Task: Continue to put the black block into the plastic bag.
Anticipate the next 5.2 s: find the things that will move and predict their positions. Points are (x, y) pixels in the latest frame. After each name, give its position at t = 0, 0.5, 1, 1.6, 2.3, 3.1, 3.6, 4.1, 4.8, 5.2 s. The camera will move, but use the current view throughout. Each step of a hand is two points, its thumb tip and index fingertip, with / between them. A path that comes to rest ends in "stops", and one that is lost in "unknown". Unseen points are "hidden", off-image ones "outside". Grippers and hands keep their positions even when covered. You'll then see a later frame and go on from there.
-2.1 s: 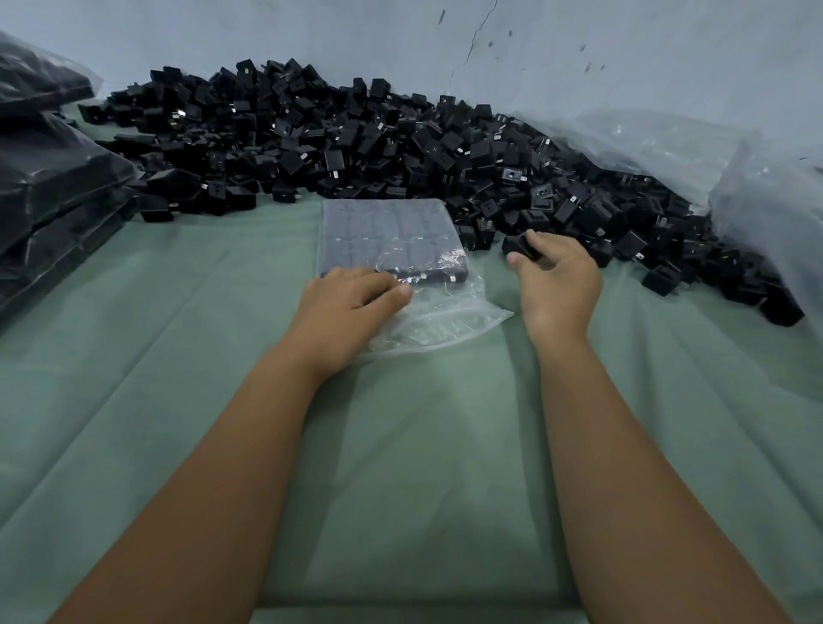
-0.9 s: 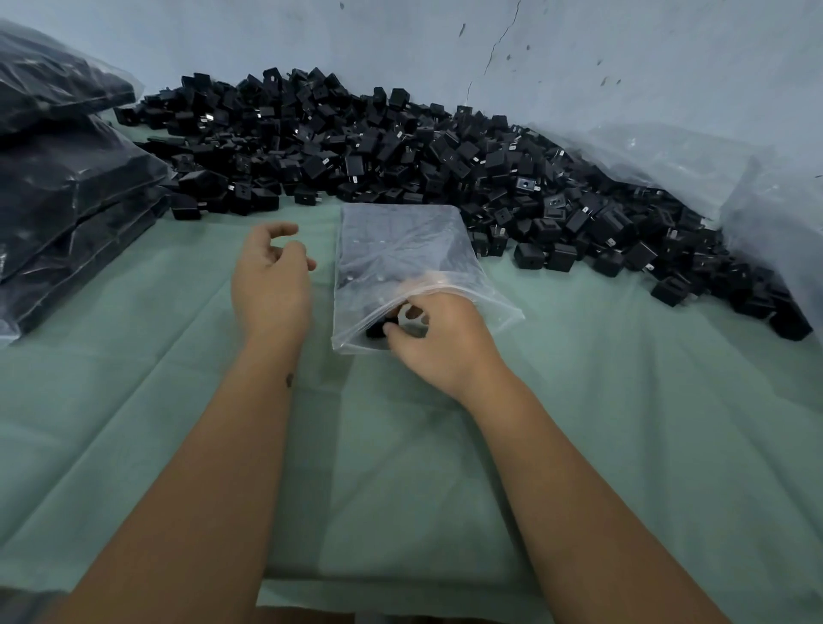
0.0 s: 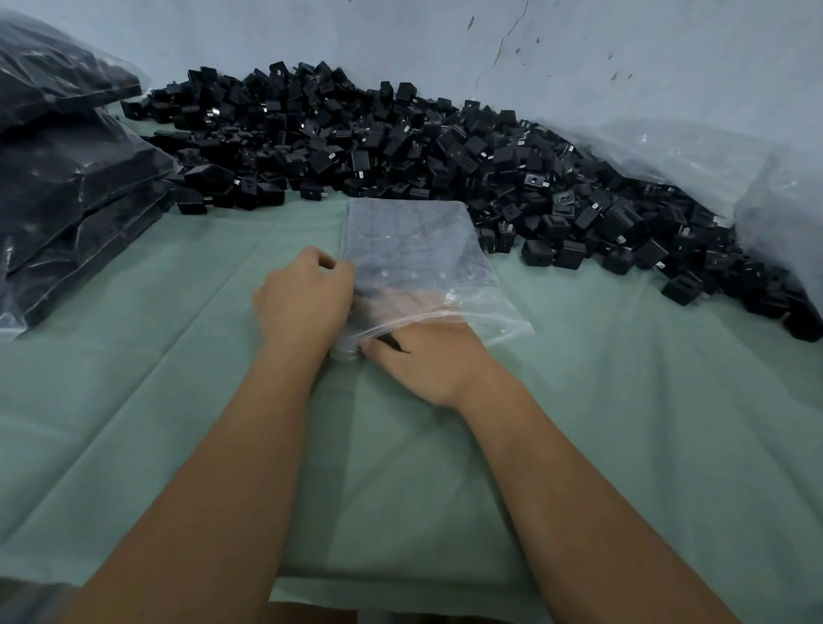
black charger block: (571, 255) (571, 255) (561, 259) (551, 263) (415, 314) (414, 315) (411, 305) (420, 306) (400, 303) (415, 312)
left hand: (339, 265)/(338, 267) (368, 274)/(375, 248) (366, 284)/(345, 216) (356, 282)/(370, 252) (421, 337)/(434, 288) (348, 217)/(375, 256) (354, 279)/(366, 258) (344, 278)/(366, 257) (313, 281)/(330, 246) (325, 271)/(345, 250)
right hand: (361, 333)/(351, 305) (413, 284)/(419, 311) (532, 249)/(555, 213) (535, 273)/(541, 243) (412, 325)/(399, 299) (401, 324)/(419, 332) (410, 306)/(414, 311) (404, 304)/(421, 304) (417, 324)/(408, 311) (398, 307)/(431, 325)

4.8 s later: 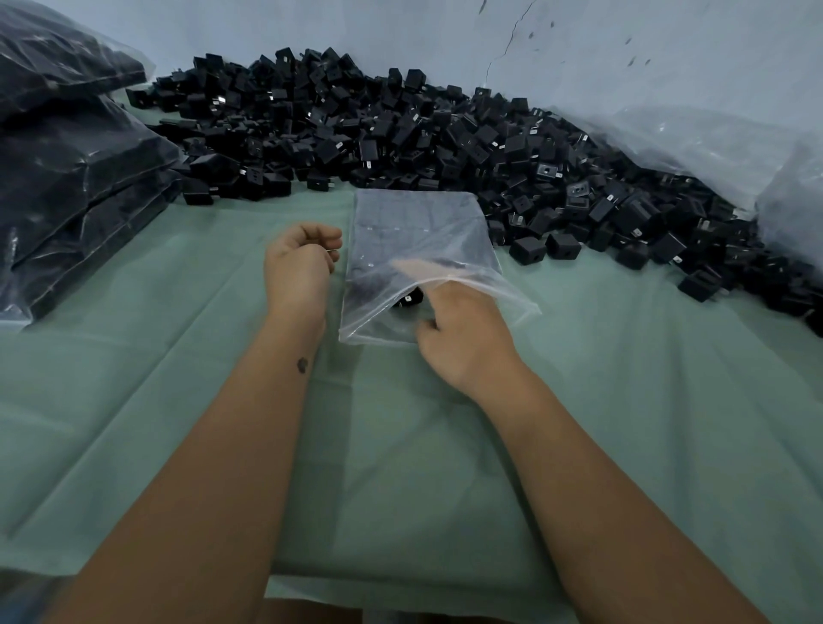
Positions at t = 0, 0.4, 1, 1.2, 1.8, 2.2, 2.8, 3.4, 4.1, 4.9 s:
black charger block: (409, 297) (424, 307) (419, 306) (416, 299) (409, 312) (408, 314) hidden hidden hidden hidden
black charger block: (527, 251) (527, 251) (527, 251) (527, 251) (527, 251) (527, 251) (527, 251) (534, 258) (440, 290) (426, 291)
left hand: (319, 274)/(337, 238) (332, 263)/(352, 242) (339, 262)/(357, 245) (353, 270)/(373, 248) (357, 269)/(373, 250) (399, 272)/(411, 253) (418, 289)/(431, 266) (438, 296)/(434, 269) (411, 268)/(415, 275) (415, 265)/(392, 294)
right hand: (426, 318)/(417, 305) (407, 301)/(440, 320) (406, 301)/(431, 316) (406, 293)/(431, 318) (399, 310)/(413, 317) (398, 312)/(417, 323) (543, 260)/(540, 218) (526, 265)/(539, 253) (438, 285)/(442, 278) (443, 290)/(423, 271)

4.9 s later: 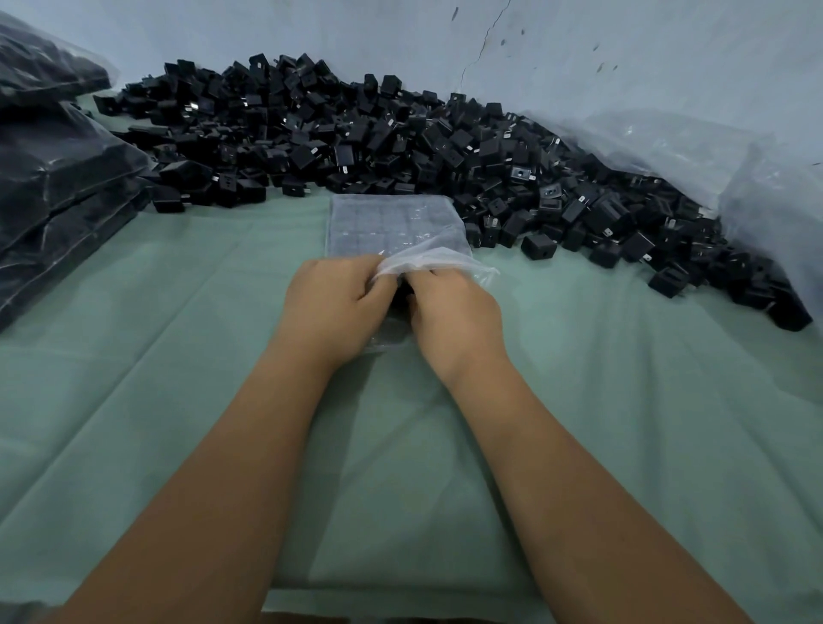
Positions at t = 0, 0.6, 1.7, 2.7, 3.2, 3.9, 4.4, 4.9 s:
black charger block: (539, 246) hidden (537, 236) (449, 306) (439, 295) stops
left hand: (389, 268)/(367, 298) (392, 284)/(387, 288) (421, 262)/(426, 275) (418, 255)/(425, 250) (416, 259)/(419, 262) (411, 264)/(417, 265) (412, 261)/(418, 247) (396, 285)/(421, 263)
right hand: (419, 293)/(399, 275) (473, 246)/(466, 260) (523, 252)/(542, 226) (444, 310)/(450, 289) (441, 302)/(444, 272) (458, 288)/(457, 280) (454, 289)/(458, 294) (453, 288)/(478, 311)

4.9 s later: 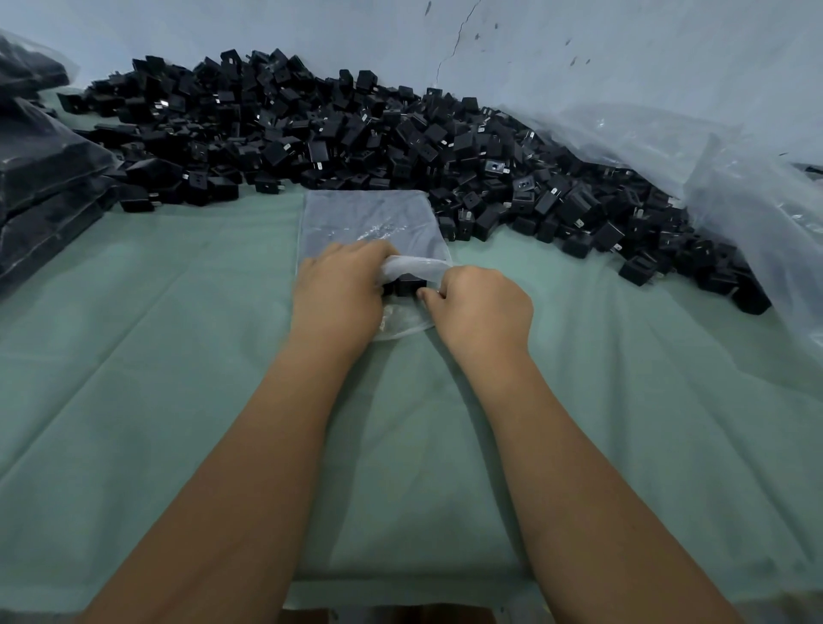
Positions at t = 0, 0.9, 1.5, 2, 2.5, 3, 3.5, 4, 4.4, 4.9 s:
black charger block: hidden hidden (530, 266) (487, 283) (440, 265) (425, 300) (431, 299) (432, 286) hidden hidden
left hand: (368, 279)/(393, 257) (396, 275)/(396, 276) (411, 272)/(395, 290) (396, 245)/(405, 246) (397, 258)/(398, 270) (405, 290)/(405, 286) (406, 283)/(423, 277) (403, 292)/(418, 272) (395, 291)/(420, 264) (395, 292)/(422, 266)
right hand: (426, 281)/(451, 303) (535, 234)/(524, 227) (522, 270)/(539, 258) (475, 292)/(490, 271) (439, 278)/(419, 239) (410, 308)/(442, 294) (412, 296)/(431, 274) (428, 296)/(449, 276) (431, 285)/(462, 273) (458, 292)/(456, 278)

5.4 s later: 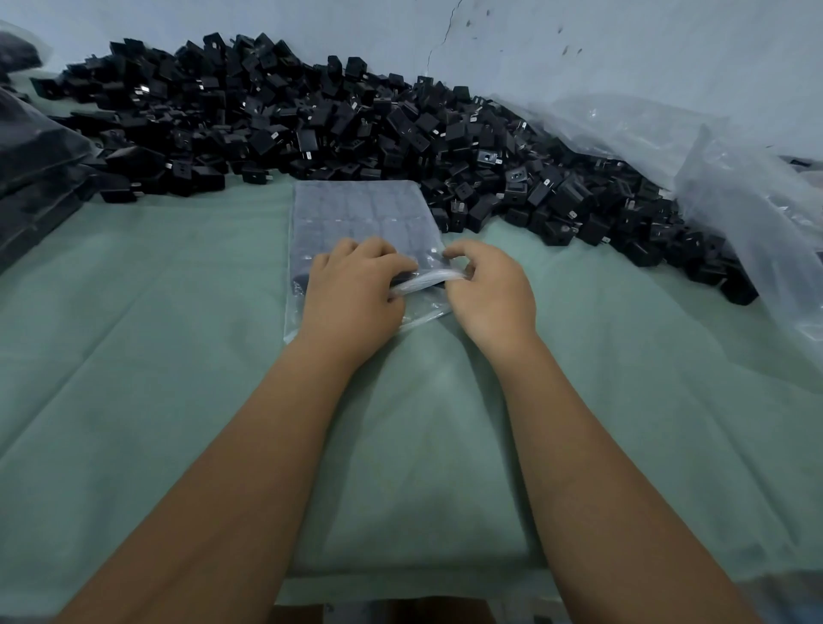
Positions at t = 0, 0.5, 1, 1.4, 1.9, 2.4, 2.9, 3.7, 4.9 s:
black charger block: hidden hidden hidden hidden (484, 242) (424, 278) (395, 287) (346, 309) hidden
left hand: (391, 284)/(415, 261) (396, 287)/(412, 258) (410, 294)/(429, 243) (422, 295)/(443, 251) (419, 295)/(442, 251) (376, 297)/(375, 283) (367, 312)/(365, 294) (257, 254)/(280, 253) (312, 280)/(337, 255)
right hand: (454, 278)/(438, 250) (450, 276)/(427, 252) (439, 285)/(419, 246) (478, 229)/(459, 172) (469, 239)/(477, 223) (420, 281)/(416, 265) (382, 294)/(402, 277) (350, 318)/(369, 314) (432, 253)/(427, 264)

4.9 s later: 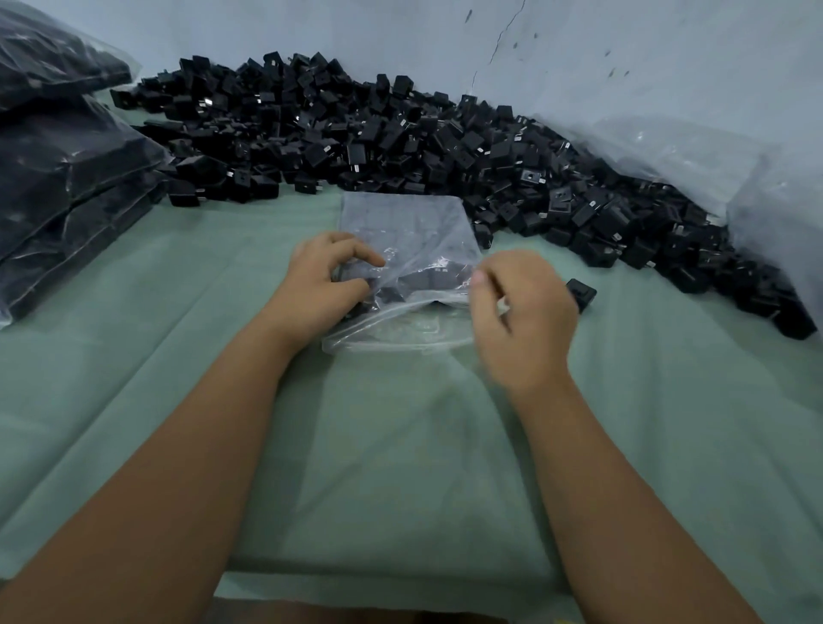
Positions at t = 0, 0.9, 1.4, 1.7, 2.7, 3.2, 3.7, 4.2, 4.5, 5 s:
black charger block: (580, 296) (401, 315) (409, 325) (400, 320) hidden hidden hidden (388, 312) stops
black charger block: hidden hidden hidden hidden hidden hidden (546, 252) (438, 296) (420, 317) (423, 305)
left hand: (360, 288)/(386, 266) (386, 268)/(387, 279) (382, 260)/(380, 277) (389, 260)/(391, 271) (400, 284)/(402, 311) (391, 278)/(383, 314) (392, 268)/(384, 313) (412, 287)/(410, 300) (400, 272)/(399, 295) (394, 264)/(400, 281)
right hand: (483, 269)/(475, 279) (380, 328)/(395, 291) (403, 334)/(396, 312) (392, 335)/(419, 322) (508, 244)/(492, 239) (478, 240)/(471, 223) (529, 246)/(561, 248) (424, 295)/(438, 282) (433, 293)/(446, 313) (417, 309)/(434, 303)

